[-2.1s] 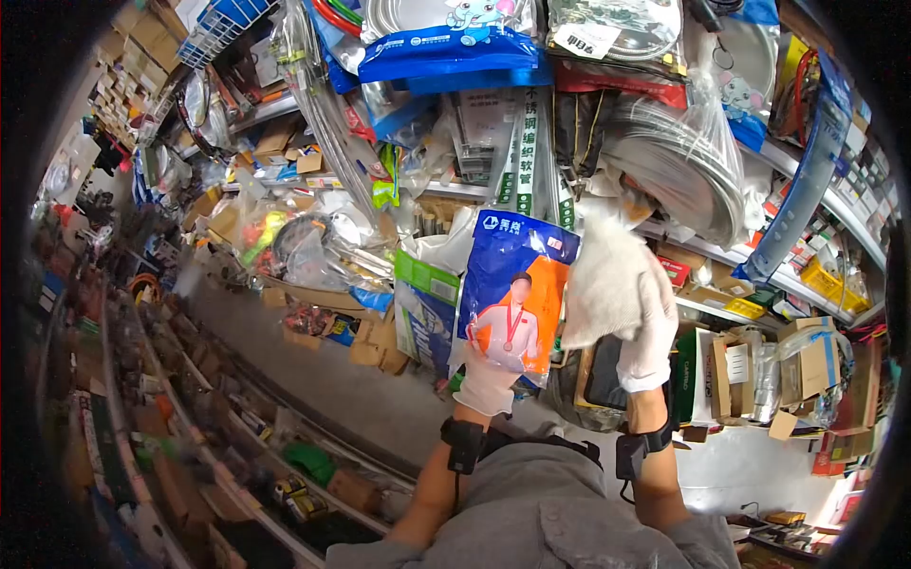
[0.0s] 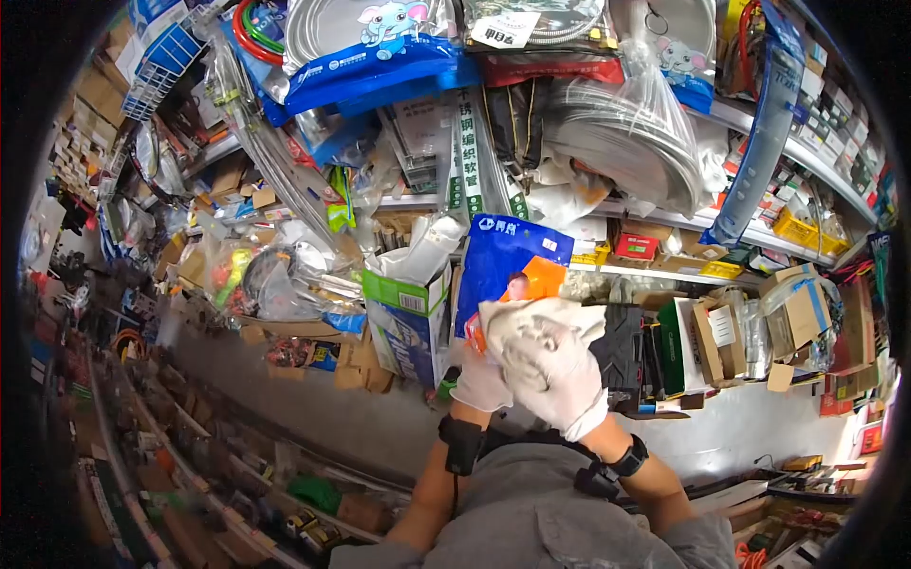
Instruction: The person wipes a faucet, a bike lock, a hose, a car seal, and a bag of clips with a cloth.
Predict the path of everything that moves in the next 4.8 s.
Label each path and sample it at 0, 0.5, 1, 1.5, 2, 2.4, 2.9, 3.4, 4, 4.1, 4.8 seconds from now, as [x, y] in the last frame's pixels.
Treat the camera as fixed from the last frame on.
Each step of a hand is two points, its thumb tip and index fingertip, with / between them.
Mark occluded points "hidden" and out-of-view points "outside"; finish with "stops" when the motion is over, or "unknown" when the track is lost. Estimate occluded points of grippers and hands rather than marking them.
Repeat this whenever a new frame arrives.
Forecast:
faucet in blue and orange plastic package: [510, 284] [540, 273] [514, 290] [551, 301] [557, 295] [545, 299] [555, 303] [563, 316] [554, 328] [552, 329] [551, 402]
off-white cloth: [535, 339] [530, 315] [542, 392] [561, 361] [500, 335] [452, 313] [397, 287] [439, 292] [428, 321] [421, 316] [523, 314]
left hand: [535, 343]/[528, 308] [510, 346]/[521, 318] [491, 349]/[463, 336] [547, 310]/[549, 270] [450, 306]/[447, 274] [504, 357]/[489, 311] [367, 311]/[381, 282] [418, 288]/[407, 268] [397, 304]/[398, 286] [437, 318]/[405, 282] [560, 347]/[516, 269]
right hand: [516, 374]/[512, 347] [500, 361]/[491, 327] [537, 436]/[522, 408] [585, 333]/[581, 297] [560, 333]/[545, 318] [560, 309]/[537, 304] [575, 315]/[559, 304] [583, 322]/[570, 315] [574, 335]/[562, 328] [574, 337]/[561, 333] [547, 364]/[535, 346]

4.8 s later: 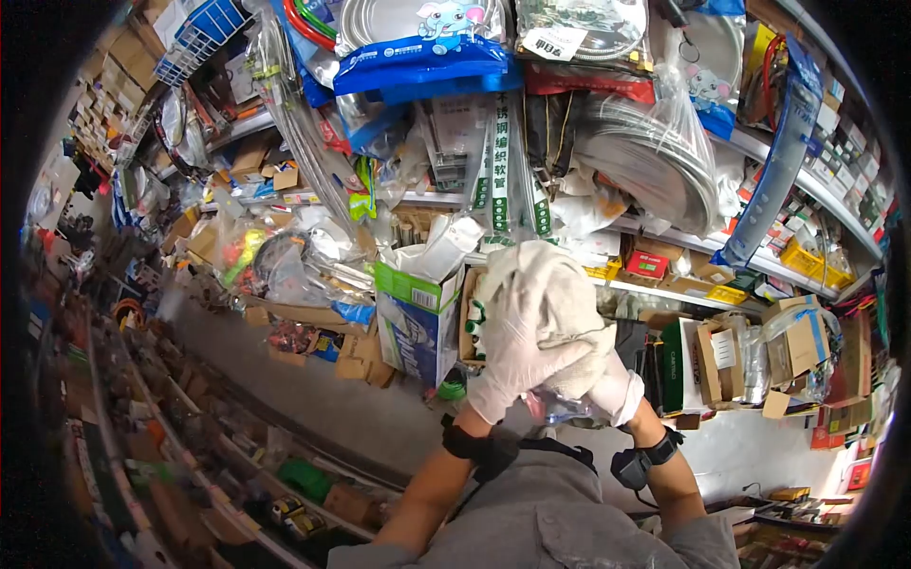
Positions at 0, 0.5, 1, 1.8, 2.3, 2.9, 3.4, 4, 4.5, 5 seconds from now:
faucet in blue and orange plastic package: [565, 398] [573, 400] [570, 403] [569, 342] [521, 339] [647, 185] outside outside outside outside
off-white cloth: [547, 310] [573, 335] [561, 335] [510, 325] [464, 326] [418, 359] [415, 385] [419, 383] [428, 377] [451, 376]
black coiled cable bike lock: [672, 10] [672, 10] [672, 10] [672, 10] [672, 10] [672, 10] [672, 10] [672, 10] [672, 10] outside
left hand: [578, 345]/[544, 266] [576, 328]/[563, 302] [548, 323]/[536, 313] [528, 303]/[522, 279] [460, 273]/[458, 265] [400, 310]/[411, 304] [408, 350]/[395, 338] [426, 354]/[412, 339] [456, 343]/[429, 323] [483, 339]/[464, 324]
right hand: [564, 361]/[554, 343] [571, 375]/[565, 359] [580, 382]/[579, 349] [565, 381]/[586, 314] [555, 391]/[567, 371] [679, 271]/[674, 251] outside outside [613, 90]/[609, 82] [686, 23]/[706, 26]

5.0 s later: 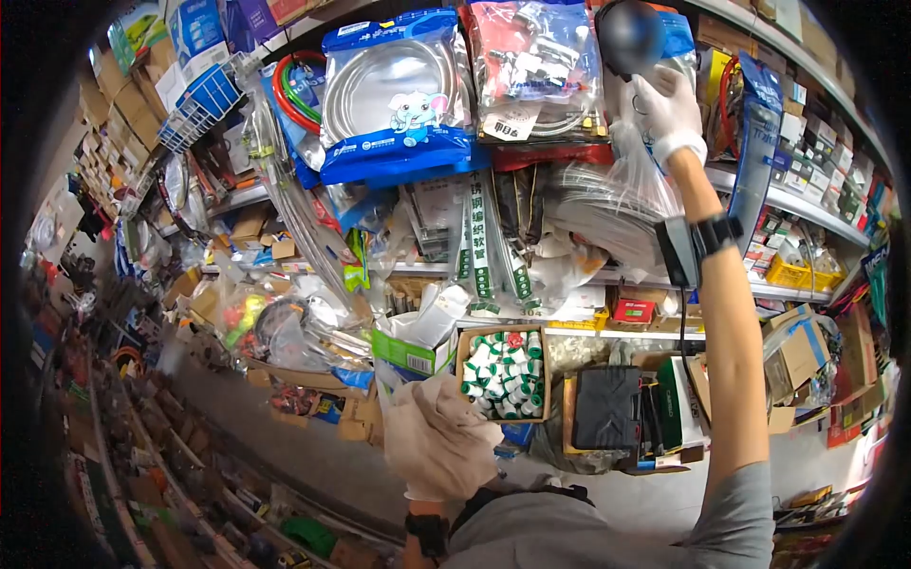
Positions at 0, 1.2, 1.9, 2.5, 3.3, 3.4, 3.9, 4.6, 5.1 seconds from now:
off-white cloth: [438, 435] [457, 394] [493, 406] [545, 383] [588, 453] [586, 445] [606, 425] [579, 434] [584, 436]
black coiled cable bike lock: [629, 38] [560, 243] [524, 374] [590, 414] [657, 438] [656, 411] [644, 392] [657, 413] [691, 386]
left hand: [465, 402]/[448, 390] [491, 382]/[474, 366] [525, 383]/[519, 359] [559, 384]/[562, 349] [622, 449]/[627, 429] [615, 448]/[606, 419] [602, 387]/[596, 359] [576, 415]/[566, 392] [602, 436]/[599, 411]
right hand: [637, 75]/[657, 72] [567, 322]/[573, 286] [536, 398]/[544, 390] [568, 411]/[570, 404] [629, 445]/[619, 446] [637, 421]/[629, 430] [616, 408]/[611, 397] [623, 418]/[624, 413] [663, 372]/[645, 370]

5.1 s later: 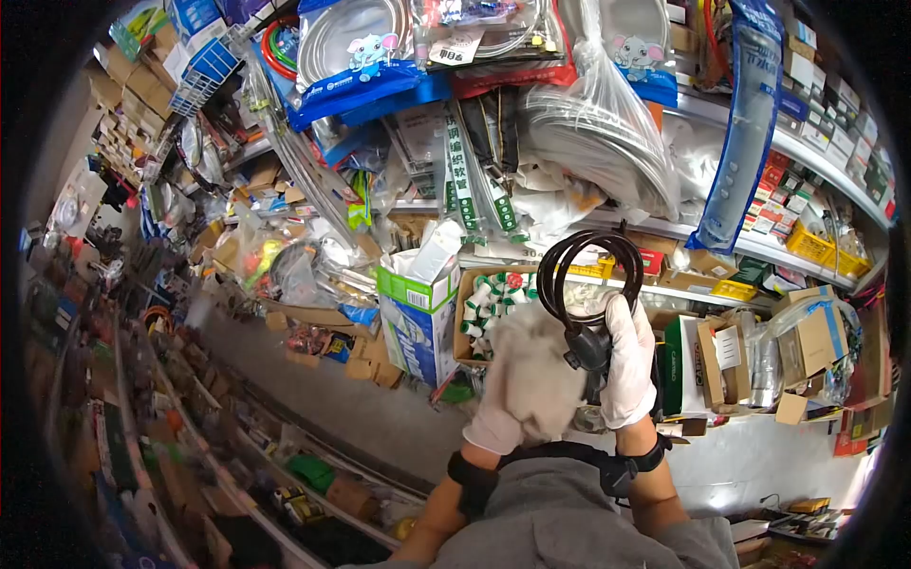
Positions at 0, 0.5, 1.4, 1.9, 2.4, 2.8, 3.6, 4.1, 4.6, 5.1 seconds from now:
off-white cloth: [535, 370] [530, 362] [505, 355] [600, 365] [561, 314] [553, 320] [551, 338] [597, 313] [558, 334] [546, 344]
black coiled cable bike lock: [589, 290] [561, 297] [478, 298] [459, 291] [508, 306] [515, 309] [517, 307] [500, 309] [558, 326] [551, 324]
left hand: [556, 373]/[555, 345] [537, 363]/[533, 327] [490, 355]/[456, 314] [410, 288]/[435, 295] [492, 301]/[488, 313] [524, 324]/[518, 309] [498, 321]/[485, 303] [476, 308]/[476, 295] [517, 317]/[518, 304] [514, 345]/[520, 318]
right hand: [616, 301]/[596, 297] [570, 318]/[561, 304] [548, 390]/[550, 375] [691, 374]/[675, 341] [552, 330]/[544, 294] [534, 313]/[531, 286] [550, 327]/[544, 300] [593, 319]/[618, 272] [575, 312]/[557, 301] [575, 309]/[562, 300]

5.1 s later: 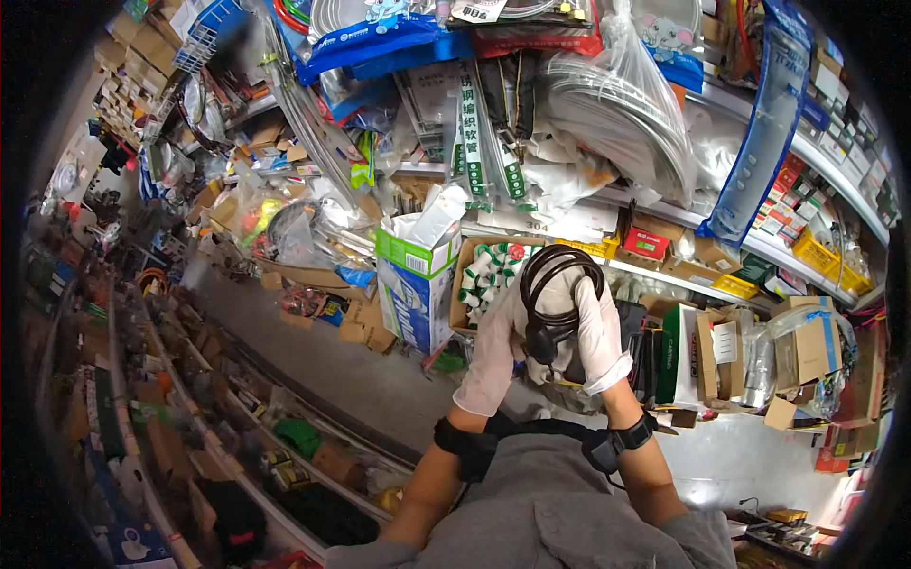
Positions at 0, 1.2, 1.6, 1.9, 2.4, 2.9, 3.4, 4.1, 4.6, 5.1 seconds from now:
off-white cloth: [552, 316] [459, 281] [539, 299] [505, 281] [484, 289] [551, 301] [510, 303] [513, 300] [524, 311] [540, 291]
black coiled cable bike lock: [559, 294] [584, 279] [577, 278] [538, 276] [552, 266] [584, 334] [566, 302] [560, 292] [601, 268] [580, 255]
left hand: [518, 314]/[526, 287] [421, 288]/[452, 259] [550, 313]/[532, 270] [521, 310]/[525, 286] [517, 299]/[506, 269] [556, 301]/[545, 282] [523, 327]/[511, 292] [543, 331]/[509, 288] [536, 342]/[519, 298] [555, 310]/[568, 284]
right hand: [586, 281]/[572, 271] [609, 266]/[595, 285] [584, 266]/[570, 268] [560, 307]/[561, 294] [562, 327]/[577, 288] [565, 346]/[571, 311] [577, 340]/[587, 306] [560, 339]/[573, 305] [587, 319]/[592, 287] [591, 321]/[583, 291]

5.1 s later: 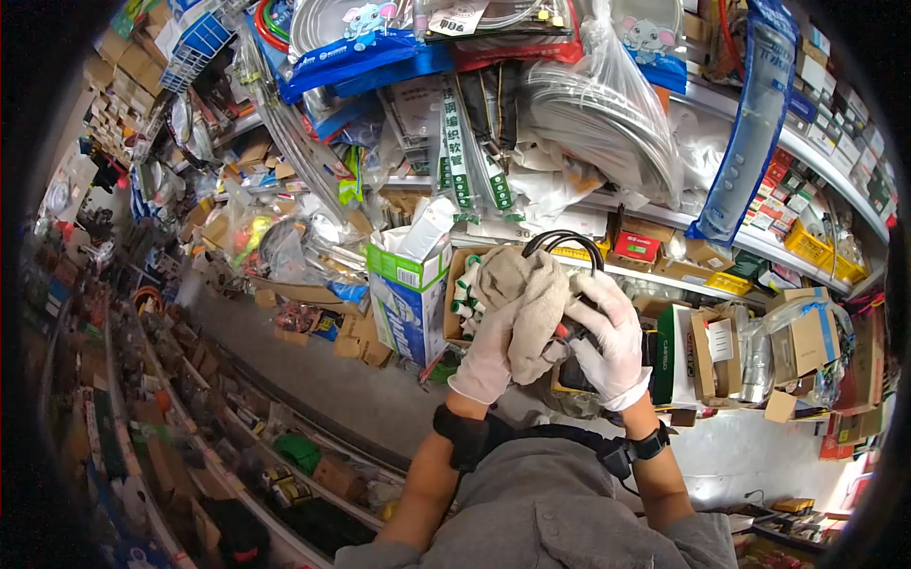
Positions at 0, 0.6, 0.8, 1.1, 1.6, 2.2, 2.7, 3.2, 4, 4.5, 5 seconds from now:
off-white cloth: [527, 306] [521, 301] [515, 308] [526, 328] [544, 343] [560, 289] [552, 287] [548, 298] [527, 296] [531, 285] [537, 312]
black coiled cable bike lock: [567, 267] [574, 273] [580, 265] [579, 265] [575, 269] [658, 114] hidden outside outside outside outside
left hand: [542, 325]/[554, 298] [543, 326]/[546, 302] [542, 327]/[538, 302] [562, 335]/[563, 306] [549, 326]/[554, 300] [583, 285]/[591, 268] [553, 289]/[558, 254] [545, 308]/[548, 272] [524, 322]/[515, 282] [572, 298]/[556, 258] [563, 317]/[559, 292]
right hand: [580, 333]/[570, 304] [586, 303]/[578, 286] [593, 297]/[584, 278] [586, 299]/[584, 281] [596, 292]/[585, 280] [687, 138]/[669, 128] unknown

